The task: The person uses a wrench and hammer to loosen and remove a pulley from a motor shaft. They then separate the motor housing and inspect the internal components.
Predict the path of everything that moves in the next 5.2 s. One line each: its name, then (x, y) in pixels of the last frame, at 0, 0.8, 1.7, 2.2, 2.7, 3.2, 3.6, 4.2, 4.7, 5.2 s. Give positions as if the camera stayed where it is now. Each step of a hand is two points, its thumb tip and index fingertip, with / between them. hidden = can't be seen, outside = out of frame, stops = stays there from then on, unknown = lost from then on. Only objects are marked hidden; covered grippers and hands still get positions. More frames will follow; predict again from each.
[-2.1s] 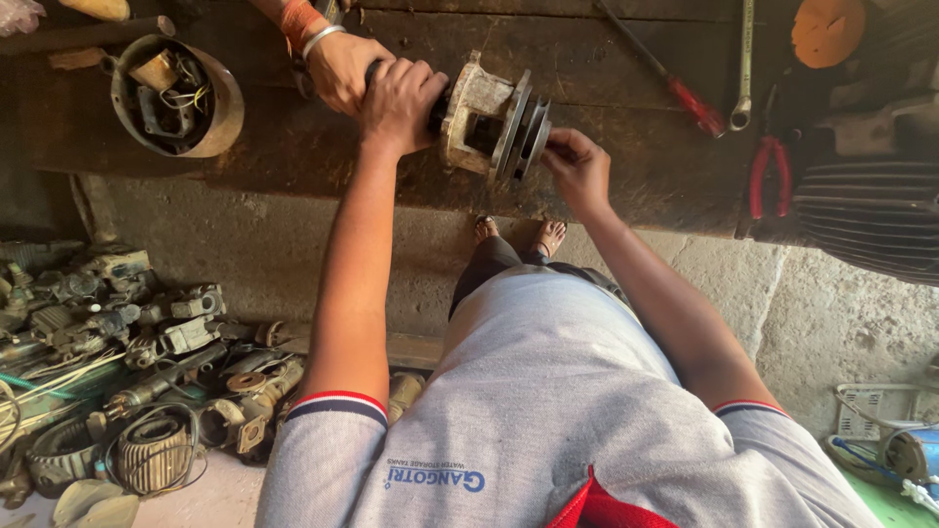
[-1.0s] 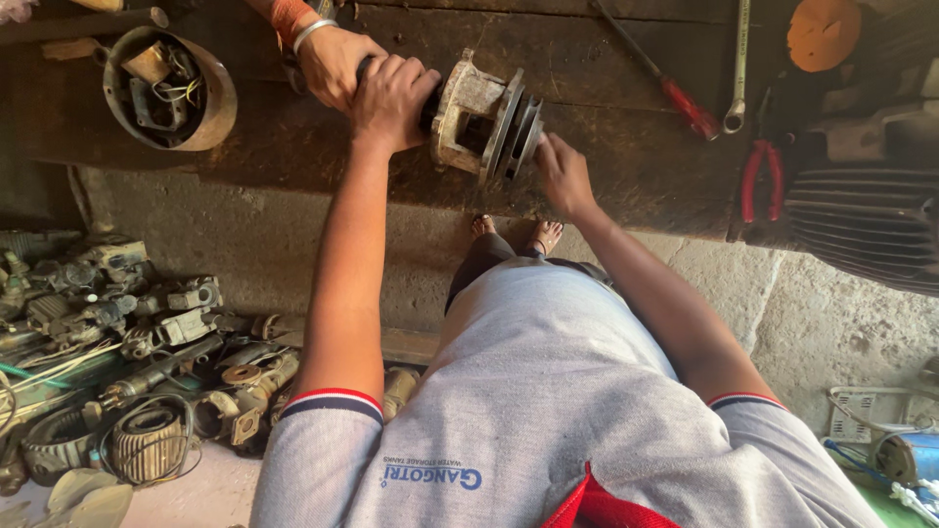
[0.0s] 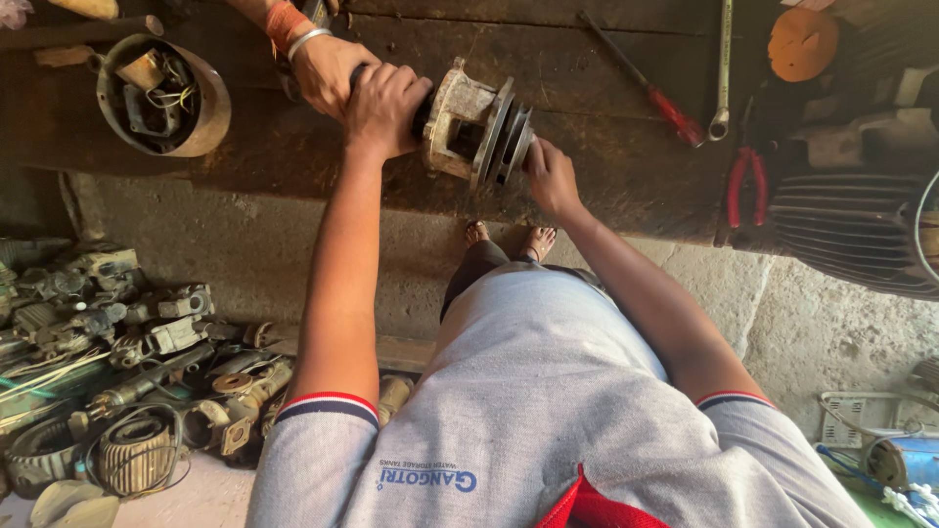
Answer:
steel ring wrench: (725, 54) (725, 54) (725, 54) (725, 54) (725, 54) (675, 89) (549, 192) (504, 220) (558, 94) (599, 97)
right hand: (533, 145)/(528, 150) (530, 146)/(529, 151) (528, 164)/(532, 146) (530, 159)/(537, 145) (622, 97)/(625, 86) (707, 91)/(685, 95) (549, 229)/(562, 193) (514, 232)/(533, 184) (584, 82)/(596, 84) (597, 101)/(611, 96)

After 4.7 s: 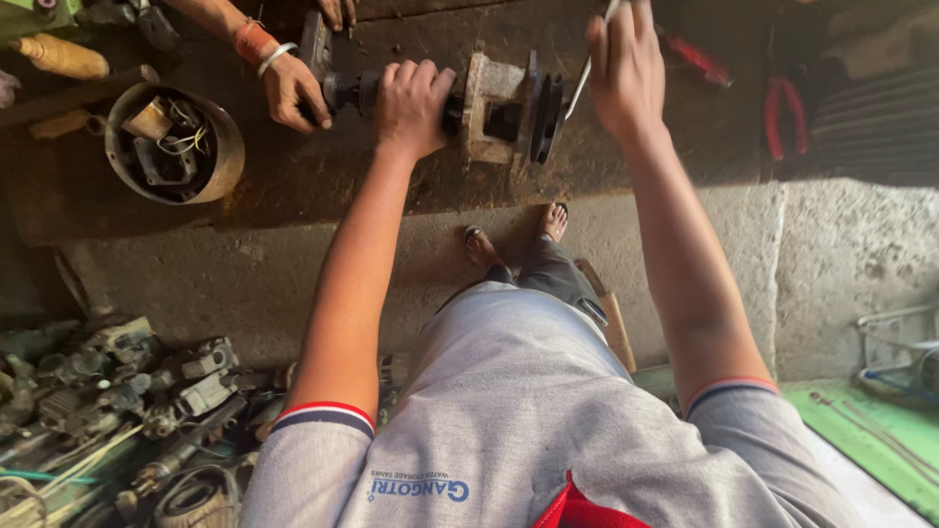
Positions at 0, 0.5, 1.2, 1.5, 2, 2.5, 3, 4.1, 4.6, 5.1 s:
motor rotor shaft with housing and pulley: (484, 109) (478, 116) (484, 132) (482, 135) (485, 131) (486, 124) (477, 129) (476, 134) (476, 129) (482, 127)
steel ring wrench: (593, 56) (639, 51) (559, 217) (600, 200) (614, 37) (627, 147) (603, 37) (576, 213) (604, 55) (613, 59)
left hand: (426, 116)/(445, 73) (424, 115)/(440, 84) (414, 100)/(438, 80) (417, 104)/(439, 84) (418, 116)/(442, 85) (422, 110)/(442, 83) (411, 101)/(440, 79) (412, 99)/(437, 83) (417, 115)/(437, 79) (423, 116)/(446, 84)
right hand: (599, 40)/(611, 40) (618, 57)/(632, 50) (557, 194)/(553, 189) (576, 158)/(571, 160) (596, 53)/(609, 50) (591, 135)/(593, 149) (587, 53)/(592, 52) (557, 185)/(567, 183) (584, 64)/(598, 42) (619, 50)/outside

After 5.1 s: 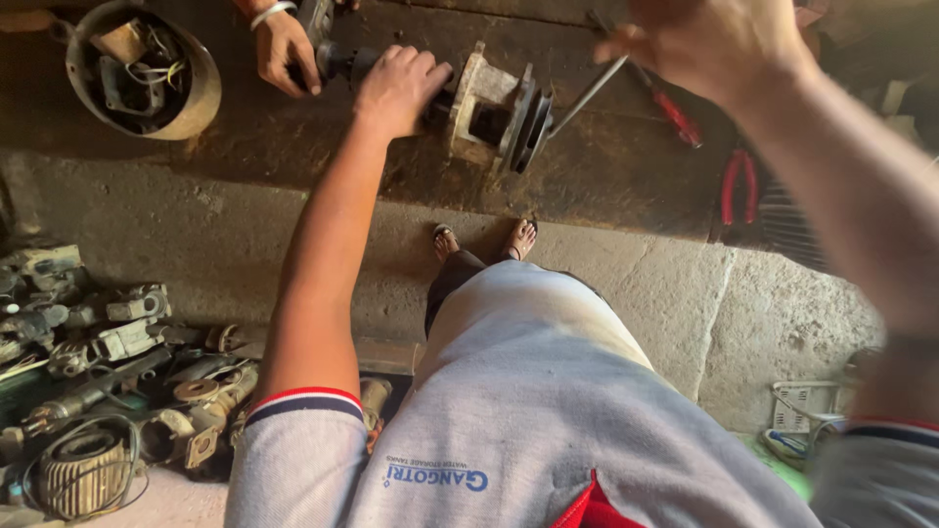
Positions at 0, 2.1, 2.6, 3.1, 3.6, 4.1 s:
motor rotor shaft with housing and pulley: (475, 106) (397, 182) stops
steel ring wrench: (609, 73) hidden hidden (761, 102) (761, 102) (543, 102)
metal hammer: hidden hidden hidden outside (557, 252) (604, 271)
left hand: (415, 94)/(445, 68) outside outside (28, 134)/outside (477, 243)/(508, 210) (556, 93)/(539, 97)

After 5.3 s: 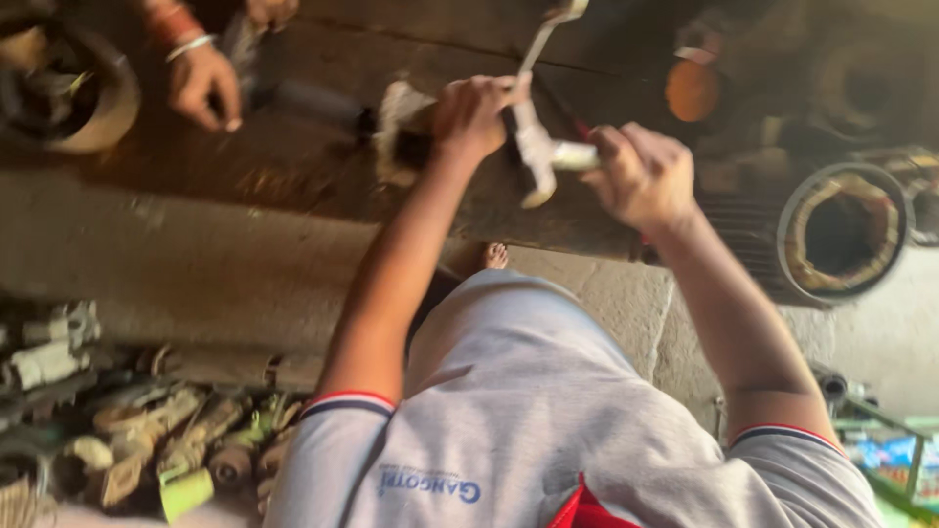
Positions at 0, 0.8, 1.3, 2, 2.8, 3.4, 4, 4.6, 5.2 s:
steel ring wrench: (525, 70) (520, 66) (537, 34) (527, 45) (519, 48) (506, 50) (526, 39) (531, 40) (512, 45)
metal hammer: (575, 155) (652, 92) (575, 71) (624, 111) (636, 55) (583, 57) (568, 51) (599, 49) (586, 46)
left hand: (492, 103)/(520, 84) (526, 69)/(505, 88) (524, 69)/(505, 88) (523, 67)/(518, 69) (511, 61)/(503, 62) (502, 75)/(495, 69) (509, 60)/(502, 68) (518, 64)/(506, 73) (499, 64)/(495, 67)
right hand: (577, 162)/(598, 134) (654, 122)/(670, 108) (578, 90)/(602, 72) (608, 114)/(634, 89) (634, 82)/(637, 79) (600, 67)/(621, 58) (558, 75)/(590, 72) (587, 76)/(616, 77) (583, 70)/(600, 53)

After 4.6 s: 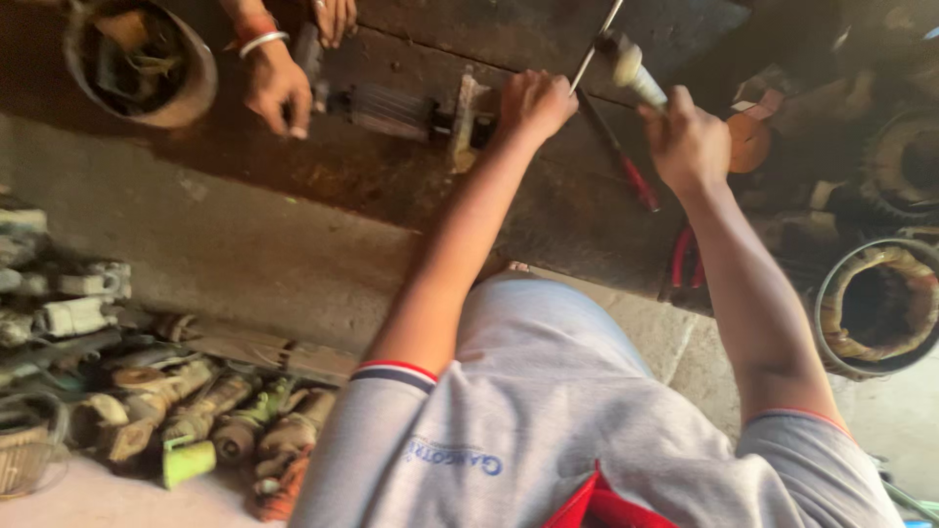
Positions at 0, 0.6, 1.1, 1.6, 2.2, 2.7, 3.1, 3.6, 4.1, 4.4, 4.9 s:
motor rotor shaft with housing and pulley: (462, 123) (462, 123) (462, 123) (462, 123) (462, 123) (462, 123) (462, 123) (462, 123) (462, 123) (462, 123) (389, 108)
steel ring wrench: (581, 73) (564, 76) (563, 71) (567, 69) (564, 71) (561, 55) (575, 71) (603, 198) (627, 170) (637, 162) (637, 162)
metal hammer: (648, 88) (635, 85) (786, 214) hidden hidden (656, 116) (648, 140) (655, 111) stops
left hand: (564, 94)/(551, 101) (546, 92)/(541, 94) (539, 105)/(527, 118) (545, 99)/(539, 107) (545, 103)/(538, 105) (542, 94)/(534, 100) (558, 107)/(547, 111) (556, 197)/(551, 189) (341, 138)/(350, 136) (319, 83)/(333, 82) (311, 108)/(321, 88)
right hand: (633, 112)/(660, 116) (629, 106)/(646, 93) (696, 123)/(710, 100) (749, 91)/(769, 87) (761, 79)/(775, 81) (647, 141)/(665, 142) (633, 150)/(654, 129) (610, 159)/(621, 142) (574, 156)/(592, 115) (442, 136)/(459, 78) (441, 211)/(447, 168)

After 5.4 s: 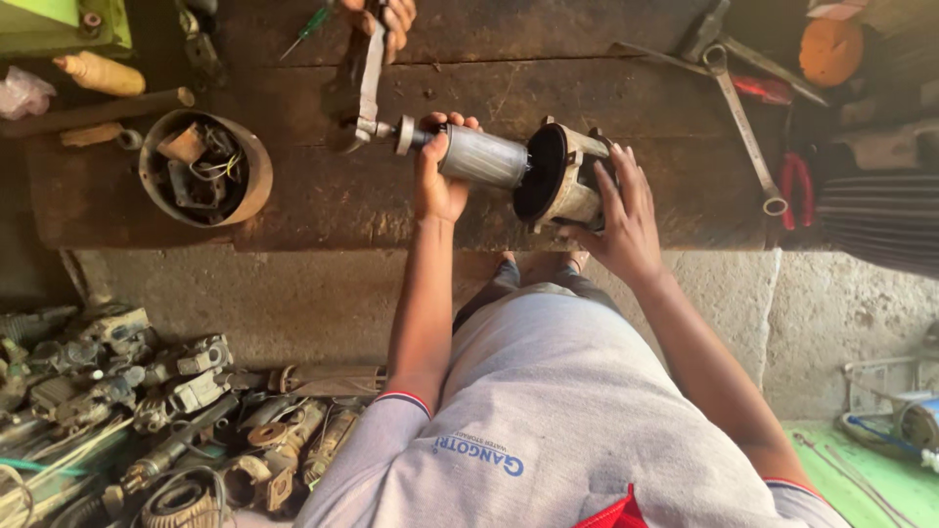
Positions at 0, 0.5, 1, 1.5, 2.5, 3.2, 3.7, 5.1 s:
motor rotor shaft with housing and pulley: (531, 170) (578, 181) (578, 184) (526, 153) (538, 149) (534, 136) (541, 133) (540, 107)
left hand: (442, 145)/(440, 125) (551, 151)/(546, 130) (602, 167)/(591, 168) (560, 113)/(547, 110) (573, 125)/(530, 97) (563, 128)/(514, 95) (573, 124)/(531, 74) (578, 85)/(554, 20)
right hand: (565, 234)/(604, 165) (638, 216)/(675, 154) (660, 137)/(615, 120) (549, 106)/(528, 103) (564, 137)/(554, 112) (564, 132)/(557, 110) (573, 123)/(563, 104) (572, 114)/(568, 93)

